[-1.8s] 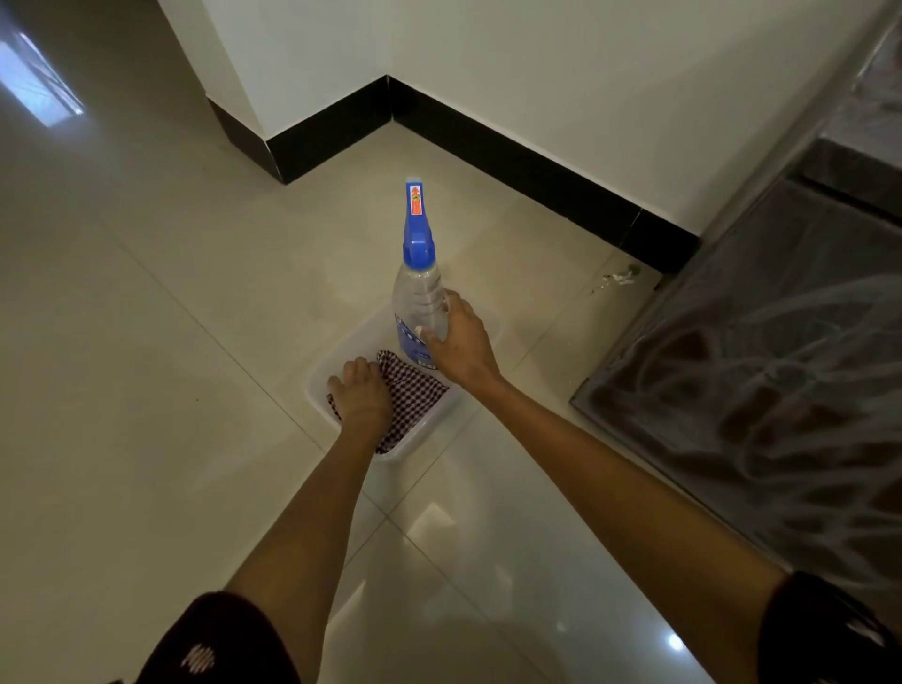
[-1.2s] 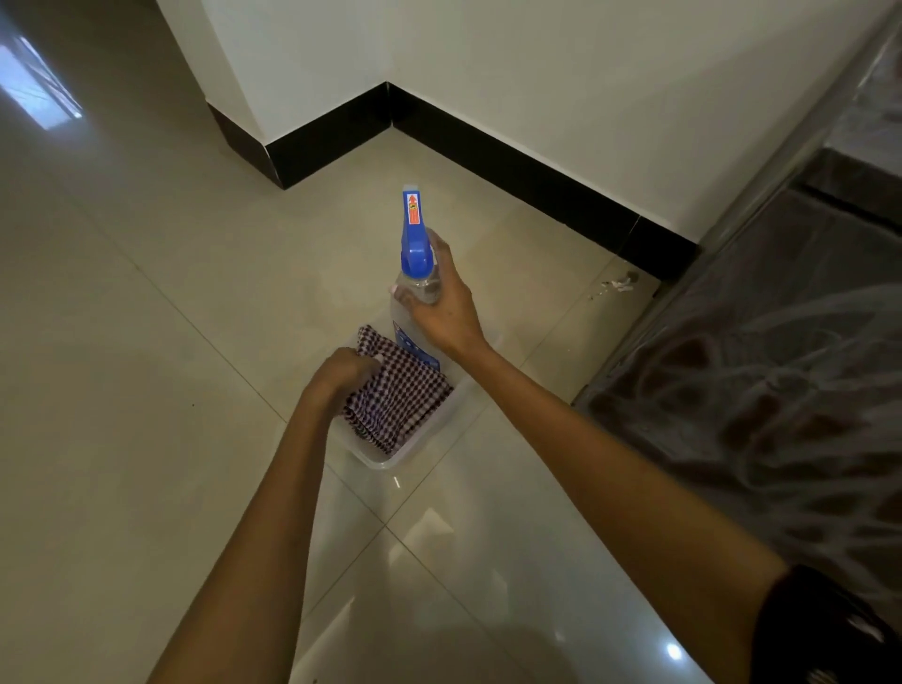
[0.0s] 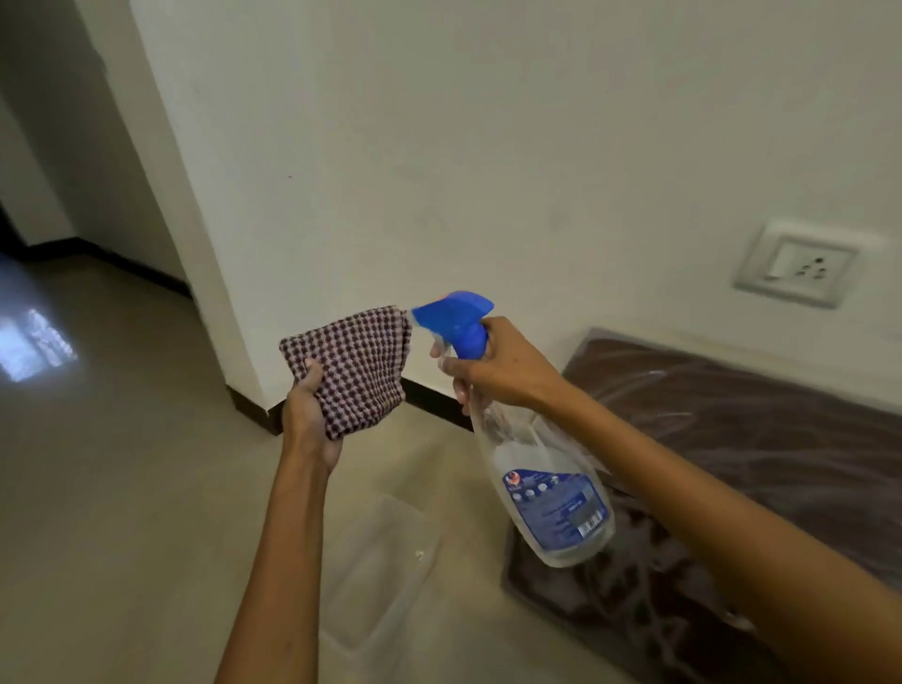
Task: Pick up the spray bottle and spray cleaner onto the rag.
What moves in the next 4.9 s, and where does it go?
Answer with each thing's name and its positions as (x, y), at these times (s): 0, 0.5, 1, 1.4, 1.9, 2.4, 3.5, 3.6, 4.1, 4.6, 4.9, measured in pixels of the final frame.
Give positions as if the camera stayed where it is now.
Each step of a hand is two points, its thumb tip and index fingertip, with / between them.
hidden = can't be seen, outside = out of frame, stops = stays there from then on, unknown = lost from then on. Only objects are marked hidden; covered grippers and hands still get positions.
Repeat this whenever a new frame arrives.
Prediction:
clear spray bottle with blue trigger: (524, 451) (764, 538) (827, 589) (797, 631) (780, 585) (826, 622) (863, 608) (866, 621) (858, 581) (688, 563) (479, 525)
maroon and white checkered rag: (352, 369) (562, 331) (598, 357) (593, 345) (605, 362) (603, 345) (629, 325) (627, 321) (630, 336) (505, 375) (344, 450)
left hand: (318, 363)/(333, 356) (513, 301)/(554, 301) (553, 328)/(581, 329) (548, 314)/(579, 318) (564, 319)/(603, 330) (555, 311)/(595, 317) (573, 290)/(614, 296) (572, 286)/(613, 292) (574, 296)/(614, 305) (451, 352)/(489, 351) (291, 436)/(327, 427)
right hand: (441, 359)/(441, 353) (621, 350)/(658, 370) (723, 372)/(747, 401) (679, 416)/(701, 436) (691, 379)/(711, 404) (711, 404)/(739, 432) (798, 385)/(817, 434) (790, 392)/(816, 438) (840, 365)/(845, 423) (609, 393)/(632, 401) (416, 426)/(445, 413)

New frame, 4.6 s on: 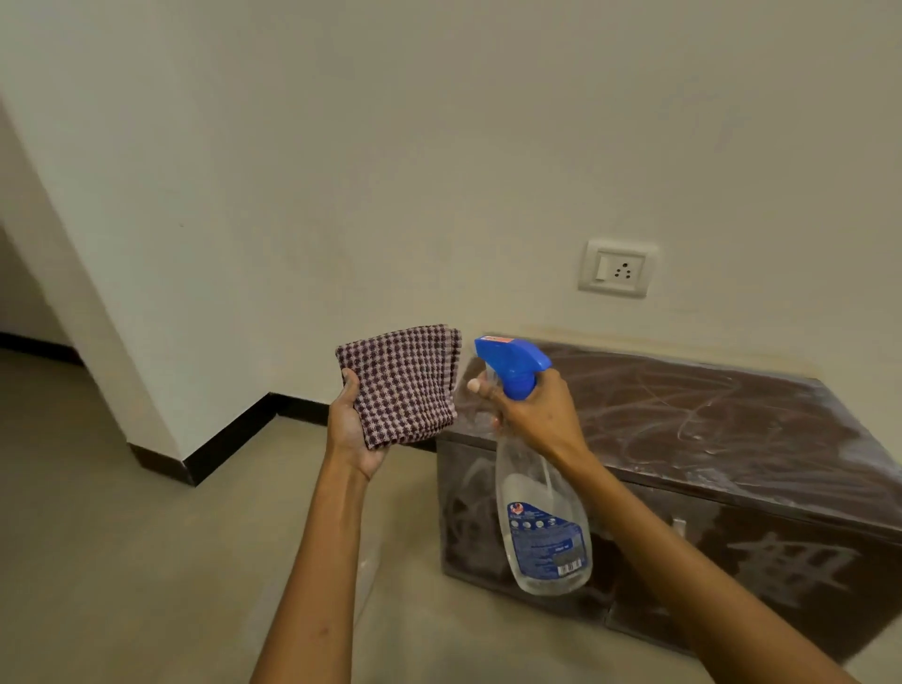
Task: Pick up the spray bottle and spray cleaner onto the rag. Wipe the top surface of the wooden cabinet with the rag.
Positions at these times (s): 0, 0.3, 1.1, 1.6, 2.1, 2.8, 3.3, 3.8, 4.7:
clear spray bottle with blue trigger: (533, 484) (404, 501) (325, 541) (323, 531) stops
maroon and white checkered rag: (402, 384) (271, 474) (233, 577) (239, 567) (313, 474) (533, 391) (467, 426) (473, 421) (485, 393)
left hand: (354, 372)/(386, 366) (218, 470)/(251, 458) (191, 579)/(217, 568) (198, 569)/(226, 557) (251, 460)/(291, 451) (421, 395)/(434, 392) (393, 420)/(427, 429) (427, 417)/(443, 419) (428, 366)/(446, 381)
right hand: (468, 380)/(487, 384) (333, 437)/(357, 422) (292, 521)/(313, 486) (297, 532)/(335, 505) (342, 448)/(327, 451) (525, 394)/(529, 374) (443, 462)/(422, 427) (440, 445)/(432, 407) (461, 396)/(451, 377)

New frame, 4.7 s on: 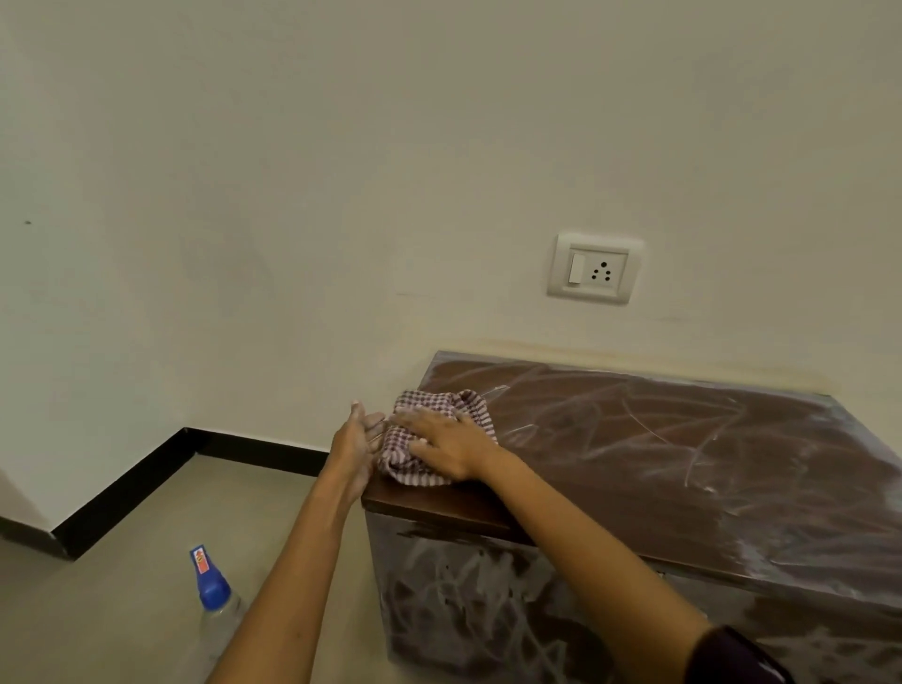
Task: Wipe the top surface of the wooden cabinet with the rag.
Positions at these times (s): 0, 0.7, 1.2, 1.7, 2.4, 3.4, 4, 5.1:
maroon and white checkered rag: (437, 434) (442, 409) (445, 379) (446, 364) (449, 364) (506, 464) (673, 510) (767, 453)
left hand: (360, 401)/(388, 417) (369, 384)/(395, 399) (382, 387)/(397, 396) (389, 390)/(405, 394) (390, 392)/(405, 396) (404, 409)/(406, 401) (513, 447)/(523, 444) (566, 454)/(563, 450)
right hand: (404, 442)/(392, 414) (411, 417)/(404, 393) (405, 384)/(412, 364) (412, 367)/(418, 353) (416, 364)/(425, 348) (494, 477)/(466, 440) (645, 513)/(616, 467) (724, 445)/(725, 420)

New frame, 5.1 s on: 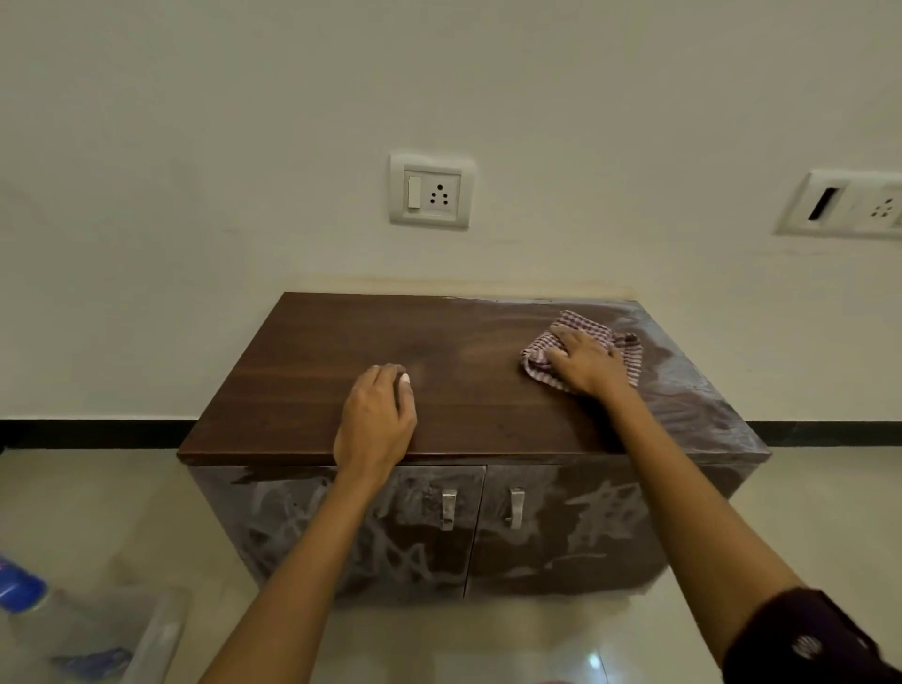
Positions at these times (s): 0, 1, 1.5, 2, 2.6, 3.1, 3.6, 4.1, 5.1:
maroon and white checkered rag: (582, 353) (656, 428) (585, 390) (446, 339) (554, 317) (487, 310) (622, 315) (654, 352) (605, 393)
left hand: (399, 376)/(401, 373) (498, 381)/(497, 384) (478, 377)/(487, 383) (439, 359)/(439, 349) (445, 361)/(450, 349) (443, 363)/(452, 350) (444, 365)/(452, 351) (451, 368)/(454, 351) (460, 368)/(470, 354)
right hand: (548, 351)/(553, 329) (622, 432)/(605, 397) (545, 397)/(535, 365) (416, 349)/(405, 321) (521, 306)/(530, 290) (457, 307)/(451, 292) (595, 301)/(605, 290) (635, 332)/(658, 320) (560, 382)/(574, 353)

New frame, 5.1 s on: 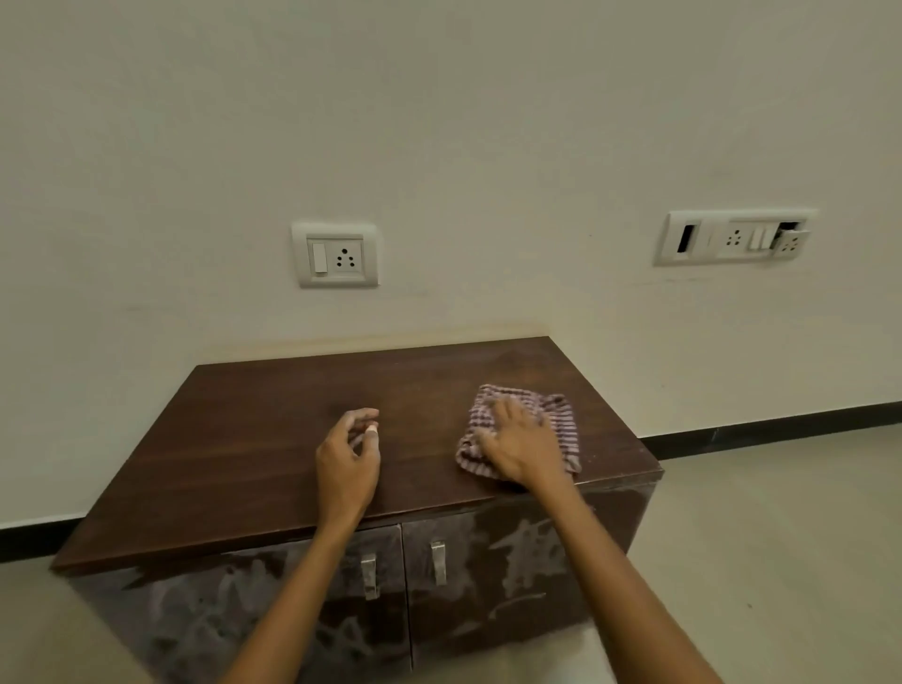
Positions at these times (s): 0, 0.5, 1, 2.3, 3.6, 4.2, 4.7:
maroon and white checkered rag: (517, 430) (563, 393) (432, 376) (553, 470) (253, 482) (238, 489) (275, 512)
left hand: (369, 426)/(379, 410) (369, 424)/(378, 407) (384, 403)/(389, 387) (395, 414)/(408, 407) (163, 454)/(182, 438) (64, 491)/(90, 471) (47, 527)/(57, 512)
right hand: (473, 426)/(487, 394) (528, 385)/(541, 368) (400, 376)/(398, 356) (508, 477)/(508, 429) (192, 496)/(187, 460) (172, 502)/(184, 459) (212, 540)/(208, 482)

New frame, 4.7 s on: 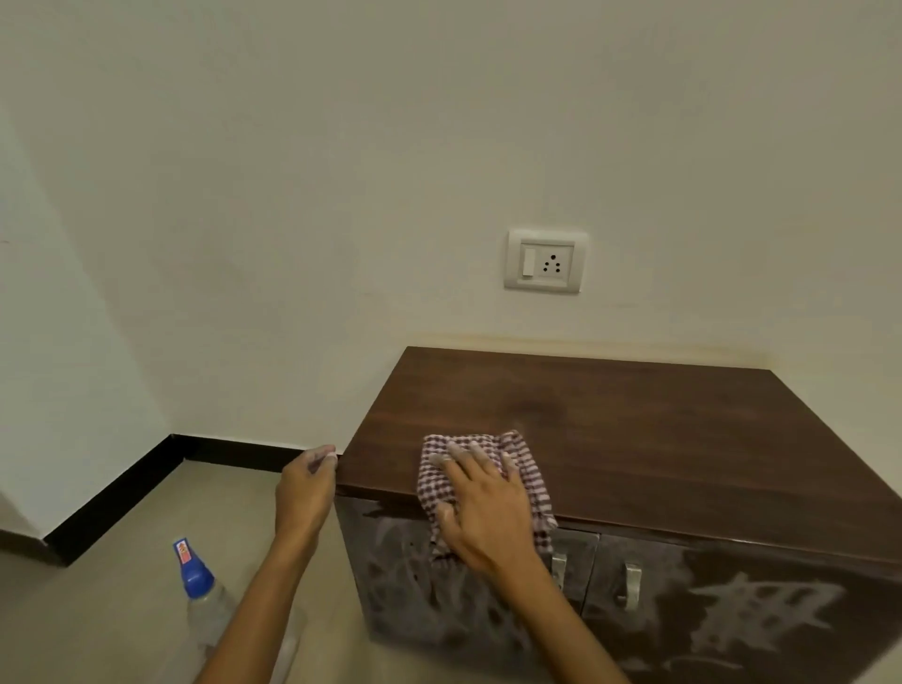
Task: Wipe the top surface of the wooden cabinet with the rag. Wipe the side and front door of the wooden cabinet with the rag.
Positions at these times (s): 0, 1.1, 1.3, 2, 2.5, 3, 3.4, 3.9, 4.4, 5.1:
maroon and white checkered rag: (483, 488) (452, 377) (526, 366) (760, 389) (826, 466) (506, 484) (433, 476) (376, 501) (382, 522) (465, 543)
left hand: (326, 453)/(328, 443) (412, 385)/(418, 380) (432, 378)/(440, 373) (498, 383)/(512, 378) (541, 404)/(553, 400) (416, 420)/(431, 416) (326, 459)/(335, 445) (300, 469)/(323, 472) (293, 469)/(331, 471) (334, 457)/(349, 482)
right hand: (435, 497)/(431, 447) (419, 377)/(414, 358) (494, 362)/(488, 347) (744, 374)/(746, 362) (805, 443)/(818, 426) (459, 478)/(466, 447) (384, 486)/(391, 444) (364, 570)/(333, 527) (369, 556)/(335, 510) (421, 554)/(415, 506)

